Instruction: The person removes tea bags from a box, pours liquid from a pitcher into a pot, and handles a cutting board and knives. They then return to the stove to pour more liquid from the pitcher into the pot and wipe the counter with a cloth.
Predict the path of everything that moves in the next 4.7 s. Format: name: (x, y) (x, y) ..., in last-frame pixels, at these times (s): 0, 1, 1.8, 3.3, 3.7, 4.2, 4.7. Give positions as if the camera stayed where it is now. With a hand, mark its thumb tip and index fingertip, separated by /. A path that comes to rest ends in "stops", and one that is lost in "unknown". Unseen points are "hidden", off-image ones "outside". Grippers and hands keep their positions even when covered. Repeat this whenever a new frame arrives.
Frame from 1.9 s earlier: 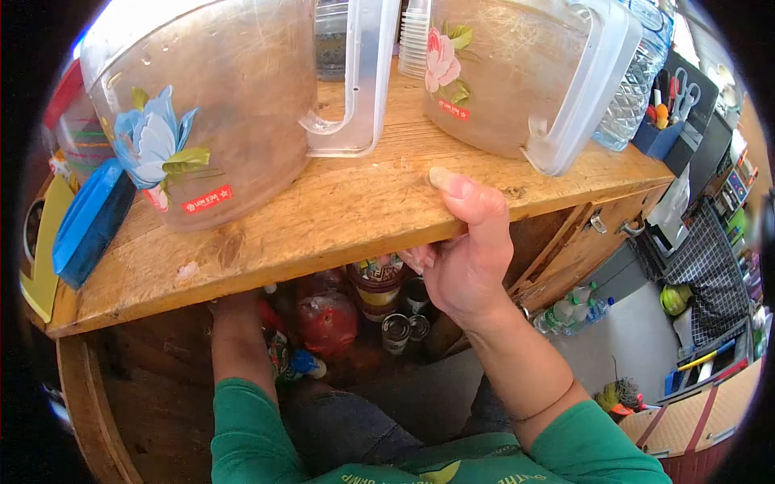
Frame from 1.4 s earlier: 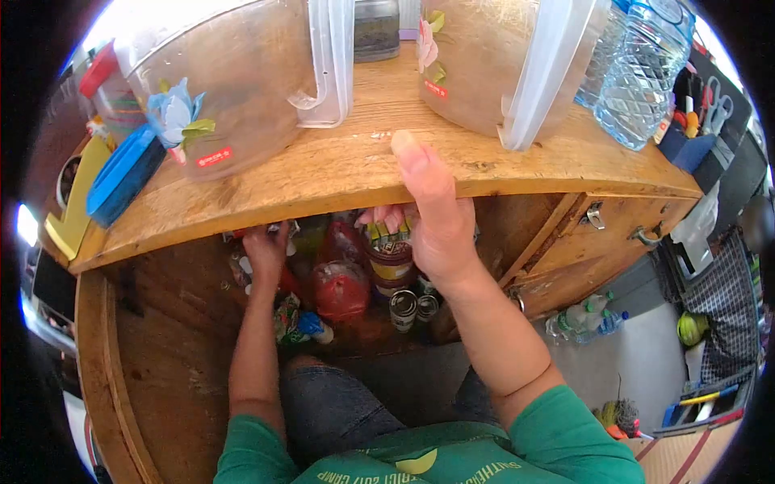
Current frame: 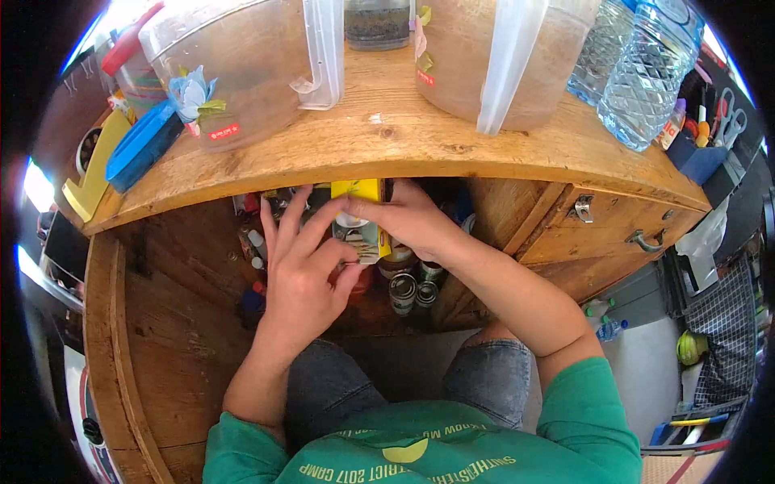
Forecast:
yellow tea box: (360, 218) (355, 220) (356, 219) (360, 223) (358, 224) (365, 209) (267, 227)
bunch of tea bags: (363, 252) (369, 266) (353, 258) outside outside (233, 104) (233, 104)
left hand: (357, 268)/(344, 257) (349, 275)/(353, 263) (324, 265)/(323, 262) outside outside (378, 271)/(347, 234) (270, 249)/(255, 237)
right hand: (341, 201)/(344, 183) (345, 226)/(356, 183) (338, 212)/(349, 179) (345, 211)/(342, 202) (343, 209)/(340, 201) (360, 190)/(345, 190) (385, 337)/(363, 310)

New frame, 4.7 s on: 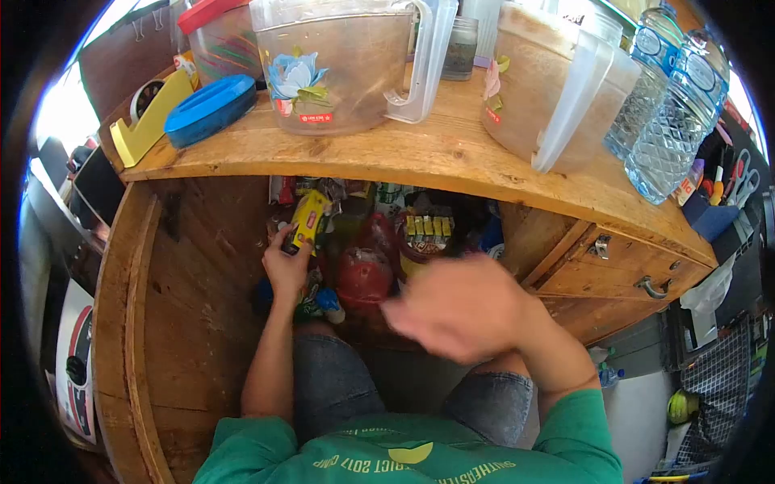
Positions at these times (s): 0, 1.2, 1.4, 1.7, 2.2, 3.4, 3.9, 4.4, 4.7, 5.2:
red tea box: hidden hidden hidden hidden (363, 228) (429, 228) (434, 230) (423, 241) (419, 253) (415, 275)
tea bag with yellow tag: hidden hidden hidden hidden hidden hidden (384, 224) (190, 162) outside (364, 84)
left hand: (305, 241)/(292, 227) (289, 177)/(286, 173) (287, 175)/(285, 171) (289, 174)/(288, 167) (364, 258)/(374, 242) (429, 220)/(409, 220) (405, 223)/(397, 220) (144, 160)/(153, 118) outside (394, 340)/(367, 249)
right hand: (421, 331)/(408, 303) (535, 222)/(539, 215) (536, 221)/(541, 215) (530, 226)/(537, 216) (448, 282)/(450, 251) (458, 223)/(458, 238) (466, 217)/(465, 239) (460, 225)/(460, 248) (456, 228)/(449, 247) (458, 230)/(438, 253)

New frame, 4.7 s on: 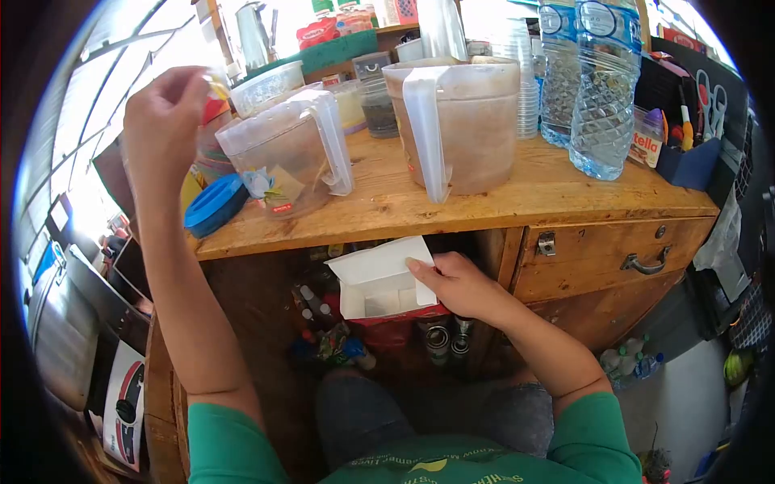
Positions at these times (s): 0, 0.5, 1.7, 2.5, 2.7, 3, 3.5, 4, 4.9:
red tea box: (387, 290) (388, 309) (364, 302) (374, 326) (316, 289) hidden hidden hidden hidden
tea bag with yellow tag: (213, 92) (317, 167) stops
clear pitcher with pink flower: (455, 127) (455, 127) (455, 127) (455, 127) (455, 127) (455, 127) (455, 127) (455, 127) (509, 73)
wooden cabinet door: (170, 405) (170, 405) (170, 405) (170, 405) (170, 405) (170, 405) (170, 405) (160, 364) (317, 336)
left hand: (201, 76)/(195, 79) (372, 361)/(340, 294) (353, 338)/(331, 298) (358, 349)/(354, 316) (317, 301)/(306, 285) (292, 250)/(275, 245) (263, 338)/(253, 337) (166, 479)/(131, 405) unknown
right hand: (410, 264)/(416, 280) (412, 265)/(406, 288) (401, 321)/(402, 271) (399, 318)/(395, 283) (401, 325)/(401, 295) (403, 324)/(402, 299) (415, 329)/(411, 319) (634, 444)/(619, 454) (582, 32)/(600, 63)

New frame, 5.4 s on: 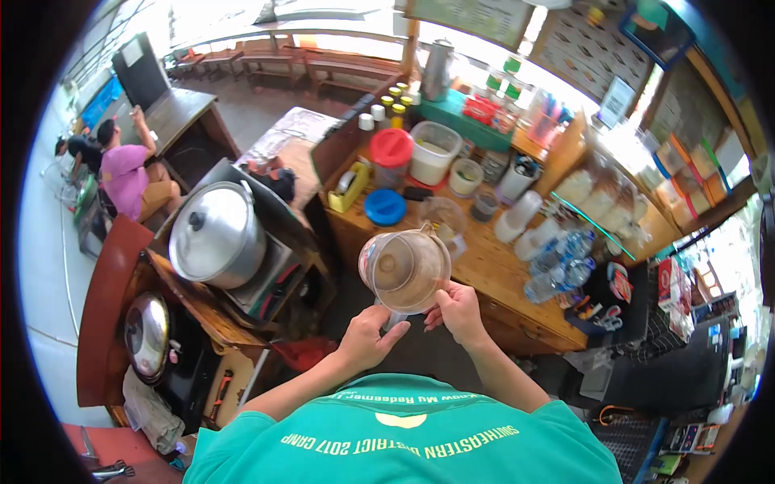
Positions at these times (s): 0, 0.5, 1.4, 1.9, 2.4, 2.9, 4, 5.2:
clear pitcher with pink flower: (404, 270) (154, 274) (123, 308) (125, 270) (181, 229) (203, 225) (208, 231) (378, 219)
aluminium pot lid with black knob: (209, 231) (209, 231) (208, 232) (203, 178) (365, 106) (508, 196) (518, 229) (502, 248)
left hand: (404, 328)/(397, 316) (154, 316)/(169, 308) (117, 335)/(133, 349) (120, 287)/(132, 303) (195, 238)/(187, 246) (217, 231)/(209, 240) (187, 234)/(192, 247) (347, 217)/(348, 238)
right hand: (436, 293)/(423, 288) (206, 223)/(209, 217) (185, 227)/(194, 212) (183, 159)/(200, 147) (357, 70)/(383, 72) (525, 172)/(538, 184) (540, 220)/(542, 231) (531, 261)/(519, 269)

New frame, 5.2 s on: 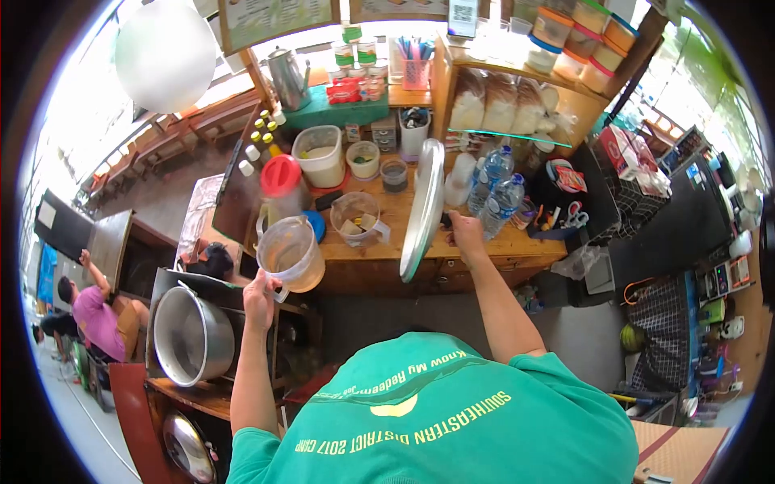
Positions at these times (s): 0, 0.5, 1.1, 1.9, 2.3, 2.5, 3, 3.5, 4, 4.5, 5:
clear pitcher with pink flower: (291, 253) (317, 237) (317, 235) (316, 228) (322, 227) (321, 226) (326, 224) (326, 221) (325, 219) (325, 185) (227, 255)
aluminium pot lid with black knob: (423, 209) (430, 223) (432, 223) (443, 226) (444, 229) (445, 230) (444, 232) (443, 233) (445, 232) (439, 223) (413, 189)
left hand: (259, 271)/(269, 287) (291, 235)/(296, 256) (293, 223)/(295, 245) (305, 209)/(302, 231) (317, 206)/(307, 221) (323, 205)/(307, 213) (335, 201)/(318, 209) (342, 199)/(326, 207) (351, 202)/(336, 207) (349, 219)/(333, 216) (193, 273)/(211, 282)
right hand: (450, 210)/(443, 224) (458, 227)/(447, 233) (458, 229)/(447, 236) (466, 233)/(455, 239) (468, 233)/(458, 241) (468, 235)/(460, 243) (468, 236)/(461, 245) (467, 237)/(460, 246) (468, 237)/(460, 247) (465, 226)/(456, 235) (439, 191)/(431, 201)

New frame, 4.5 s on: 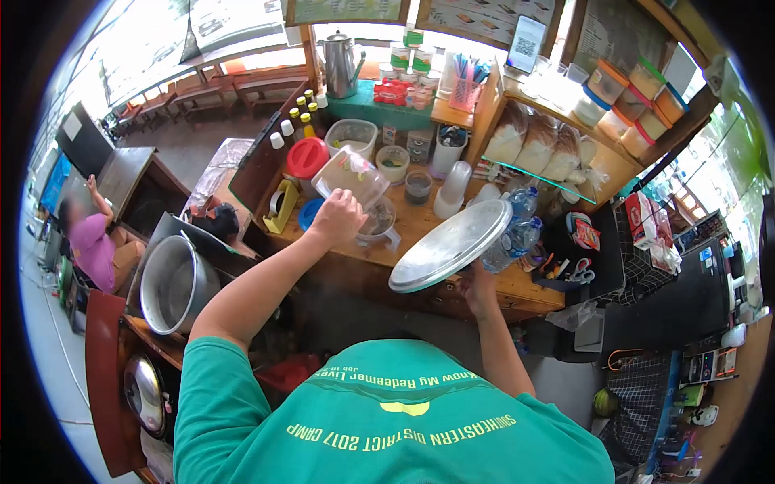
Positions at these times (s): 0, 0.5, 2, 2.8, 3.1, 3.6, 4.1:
clear pitcher with pink flower: (350, 179) (236, 220) (223, 207) (325, 191) (326, 188) (283, 170) (103, 282)
aluminium pot lid with black knob: (451, 246) (437, 206) (444, 216) (450, 234) (435, 226) (396, 211) (181, 199)
left hand: (364, 218)/(350, 212) (198, 228)/(213, 242) (205, 228)/(211, 240) (339, 218)/(329, 218) (341, 223)/(332, 221) (294, 211)/(285, 207) (108, 315)/(117, 312)
right hand: (474, 256)/(463, 262) (459, 215)/(448, 223) (466, 226)/(457, 234) (473, 245)/(463, 250) (459, 235)/(449, 242) (418, 222)/(406, 229) (196, 182)/(202, 196)

